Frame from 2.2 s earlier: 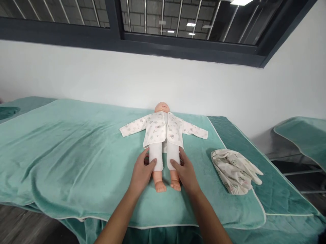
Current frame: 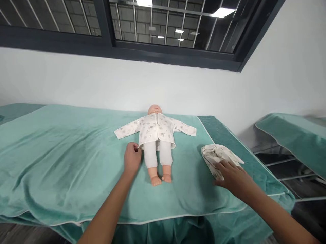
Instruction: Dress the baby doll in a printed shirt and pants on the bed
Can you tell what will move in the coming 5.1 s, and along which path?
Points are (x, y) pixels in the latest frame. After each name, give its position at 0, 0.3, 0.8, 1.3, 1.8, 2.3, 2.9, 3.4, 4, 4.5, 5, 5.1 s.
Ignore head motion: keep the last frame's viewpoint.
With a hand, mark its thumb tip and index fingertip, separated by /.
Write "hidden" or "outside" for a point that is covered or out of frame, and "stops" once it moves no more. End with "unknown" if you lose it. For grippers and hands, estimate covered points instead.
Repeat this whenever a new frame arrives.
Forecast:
white printed baby pants: (220, 157) (220, 157) (161, 161) (130, 132) (117, 156) (116, 196) (141, 183) (130, 184) (147, 195) (151, 181) (157, 168) (158, 169)
left hand: (139, 148)/(138, 147) (144, 152)/(148, 149) (159, 149)/(154, 125) (94, 79)/(112, 77) (96, 91)/(102, 86) (135, 139)/(143, 124) (164, 143)/(164, 138) (149, 135)/(153, 125) (157, 136)/(161, 127) (156, 142)/(159, 133) (161, 143)/(164, 138) (158, 137)/(162, 134)
right hand: (218, 179)/(214, 169) (210, 169)/(210, 168) (164, 122)/(166, 116) (169, 97)/(164, 91) (168, 116)/(149, 115) (151, 130)/(154, 136) (155, 113)/(167, 128) (152, 150)/(156, 151) (156, 149)/(154, 150) (160, 134)/(153, 139) (164, 129)/(159, 128) (165, 131)/(158, 131)

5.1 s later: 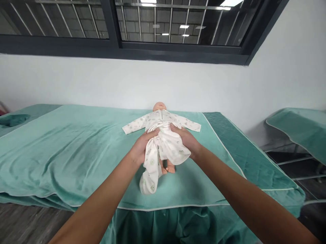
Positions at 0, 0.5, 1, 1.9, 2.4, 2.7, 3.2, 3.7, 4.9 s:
white printed baby pants: (162, 152) (163, 166) (162, 179) (164, 161) (164, 156) (162, 152) stops
left hand: (162, 130)/(167, 128) (170, 145)/(169, 145) (173, 160)/(174, 159) (175, 137)/(174, 138) (165, 135)/(163, 138) (160, 132)/(159, 136) (160, 131)/(155, 137) (161, 125)/(160, 129) (163, 138)/(163, 141)
right hand: (169, 124)/(163, 125) (174, 154)/(170, 152) (174, 162)/(171, 165) (179, 138)/(180, 142) (173, 137)/(177, 141) (160, 133)/(162, 133) (165, 131)/(164, 130) (161, 139)/(163, 140) (164, 129)/(157, 131)

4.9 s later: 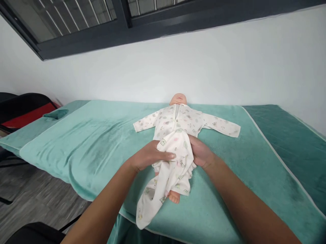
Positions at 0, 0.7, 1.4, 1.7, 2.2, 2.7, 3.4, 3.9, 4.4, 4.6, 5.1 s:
white printed baby pants: (170, 171) (165, 170) (164, 173) (165, 172) (167, 190) (177, 197) (170, 189) (163, 175) (163, 176) (166, 174) (165, 171)
left hand: (173, 149)/(174, 151) (171, 145)/(174, 146) (162, 135)/(167, 138) (166, 140)/(170, 143) (158, 178)/(162, 173) (163, 199)/(167, 201) (152, 174)/(152, 180) (154, 142)/(153, 146) (154, 142)/(153, 142) (151, 148)/(148, 147) (150, 156)/(148, 165)
right hand: (175, 134)/(167, 136) (169, 146)/(162, 143) (168, 161)/(160, 148) (165, 152)/(160, 145) (173, 160)/(171, 163) (178, 165)/(173, 169) (176, 163)/(172, 165) (173, 153)/(170, 153) (164, 167)/(170, 165) (170, 160)/(173, 160) (171, 152)/(167, 154)

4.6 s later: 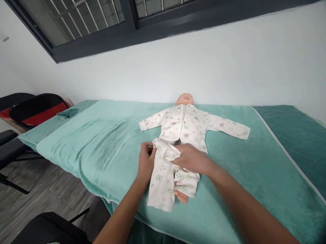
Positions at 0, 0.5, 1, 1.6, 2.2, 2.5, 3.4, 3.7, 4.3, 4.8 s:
white printed baby pants: (170, 174) (169, 171) (170, 166) (172, 169) (174, 171) (174, 171) (174, 171) (174, 171) (172, 175) (172, 174)
white printed baby shirt: (185, 124) (185, 124) (185, 124) (185, 124) (184, 122) (184, 121) (185, 130) (185, 131) (185, 128) (185, 128)
left hand: (156, 147)/(153, 146) (155, 156)/(153, 164) (155, 145)/(154, 150) (151, 144)/(156, 144) (176, 144)/(177, 128) (174, 131)/(175, 130) (137, 133)/(138, 133) (141, 135)/(143, 131) (159, 161)/(159, 158) (161, 165)/(165, 163)
right hand: (175, 160)/(178, 160) (176, 153)/(172, 154) (176, 148)/(175, 150) (167, 155)/(170, 151) (184, 137)/(185, 141) (184, 135)/(186, 139) (244, 155)/(239, 150) (232, 155)/(229, 151) (188, 167)/(187, 165) (183, 153)/(189, 159)

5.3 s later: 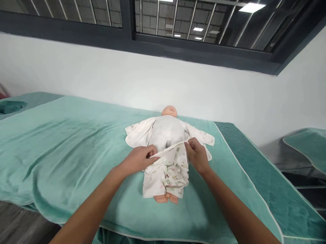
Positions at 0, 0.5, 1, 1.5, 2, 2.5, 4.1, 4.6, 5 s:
white printed baby pants: (166, 172) (166, 166) (164, 167) (165, 166) (166, 166) (166, 164) (166, 166) stops
left hand: (158, 156)/(154, 157) (157, 133)/(153, 135) (157, 128)/(153, 131) (158, 128)/(159, 129) (161, 130)/(161, 128) (161, 131)/(163, 136) unknown
right hand: (185, 143)/(189, 148) (183, 143)/(185, 138) (181, 143)/(181, 137) (180, 140)/(178, 135) (180, 139)/(179, 132) (176, 136)/(175, 133) (176, 141)/(175, 136) (178, 136)/(177, 136) (177, 137)/(175, 134)

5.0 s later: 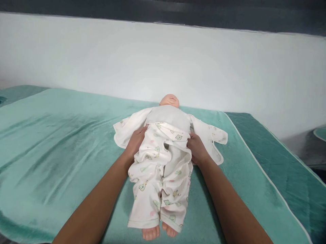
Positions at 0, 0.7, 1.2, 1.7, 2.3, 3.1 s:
white printed baby pants: (161, 175) (162, 176) (161, 175) (163, 168) (162, 166) (163, 161)
right hand: (177, 136)/(175, 131) (186, 136)/(186, 131) (184, 132)/(183, 130) (187, 126)/(185, 128) (183, 119)/(184, 123) (180, 112)/(182, 117)

